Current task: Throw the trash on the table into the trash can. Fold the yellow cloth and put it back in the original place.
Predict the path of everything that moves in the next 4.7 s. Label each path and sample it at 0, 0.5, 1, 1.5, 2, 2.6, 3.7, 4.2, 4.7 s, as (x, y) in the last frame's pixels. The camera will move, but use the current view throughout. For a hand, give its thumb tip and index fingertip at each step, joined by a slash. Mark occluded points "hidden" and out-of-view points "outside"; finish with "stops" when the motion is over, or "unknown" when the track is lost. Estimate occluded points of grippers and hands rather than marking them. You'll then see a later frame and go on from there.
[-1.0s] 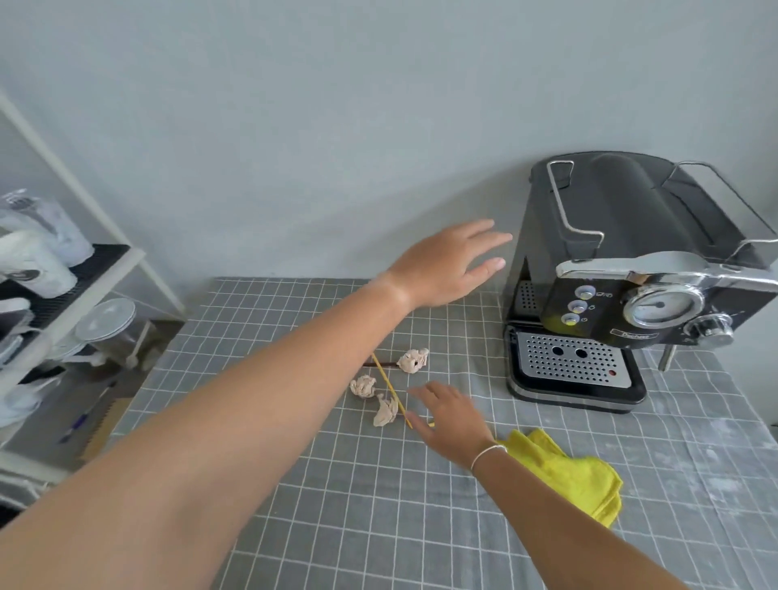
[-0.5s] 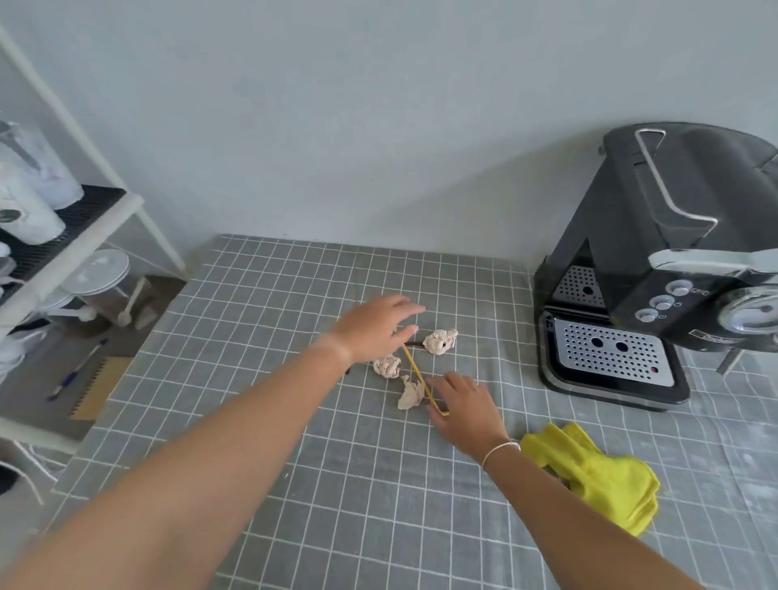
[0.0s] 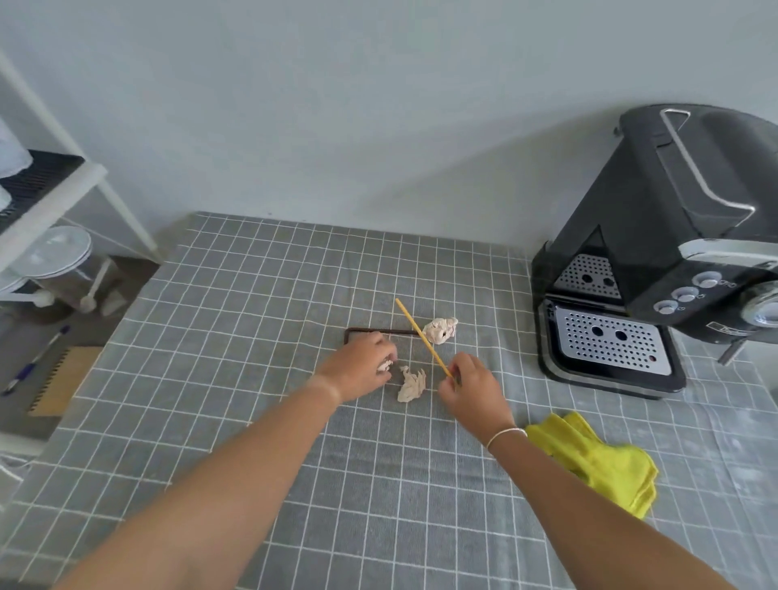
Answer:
yellow straw: (424, 339) (403, 321) (372, 368) (394, 406) outside outside hidden hidden hidden
dark brown straw: (387, 331) (388, 331) (392, 338) (388, 325) (688, 426) outside hidden hidden hidden
crumpled tissue: (384, 365) (348, 336) (344, 336) (340, 337) (636, 429) hidden hidden hidden hidden
crumpled tissue: (440, 330) (435, 329) (416, 365) hidden hidden hidden hidden hidden hidden
crumpled tissue: (412, 386) (412, 386) (406, 392) (434, 379) outside outside hidden hidden hidden
left hand: (390, 370)/(395, 359) (352, 339)/(360, 325) (354, 336)/(354, 338) (348, 333)/(346, 336) (640, 434)/(633, 429) outside outside (657, 442)/(660, 445) (559, 440)/(567, 415)
right hand: (449, 380)/(453, 381) (437, 336)/(436, 313) (407, 376)/(408, 360) (429, 394)/(434, 386) (776, 496)/outside outside outside outside/(762, 466) (639, 492)/(641, 473)

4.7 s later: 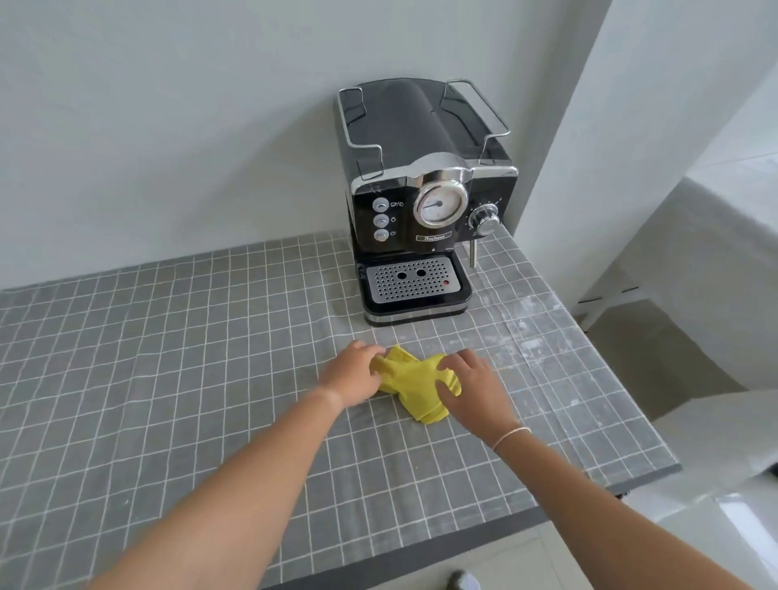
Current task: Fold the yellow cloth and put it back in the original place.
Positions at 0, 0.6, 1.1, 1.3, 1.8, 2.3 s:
yellow cloth: (416, 382) (397, 375) (344, 377) (319, 392) (204, 406) outside
left hand: (376, 372)/(385, 351) (359, 357)/(368, 353) (328, 344)/(348, 352) (293, 362)/(311, 360) (137, 399)/(154, 402) outside
right hand: (439, 387)/(441, 373) (420, 368)/(420, 356) (368, 351)/(349, 326) (346, 357)/(346, 357) (228, 381)/(227, 383) outside

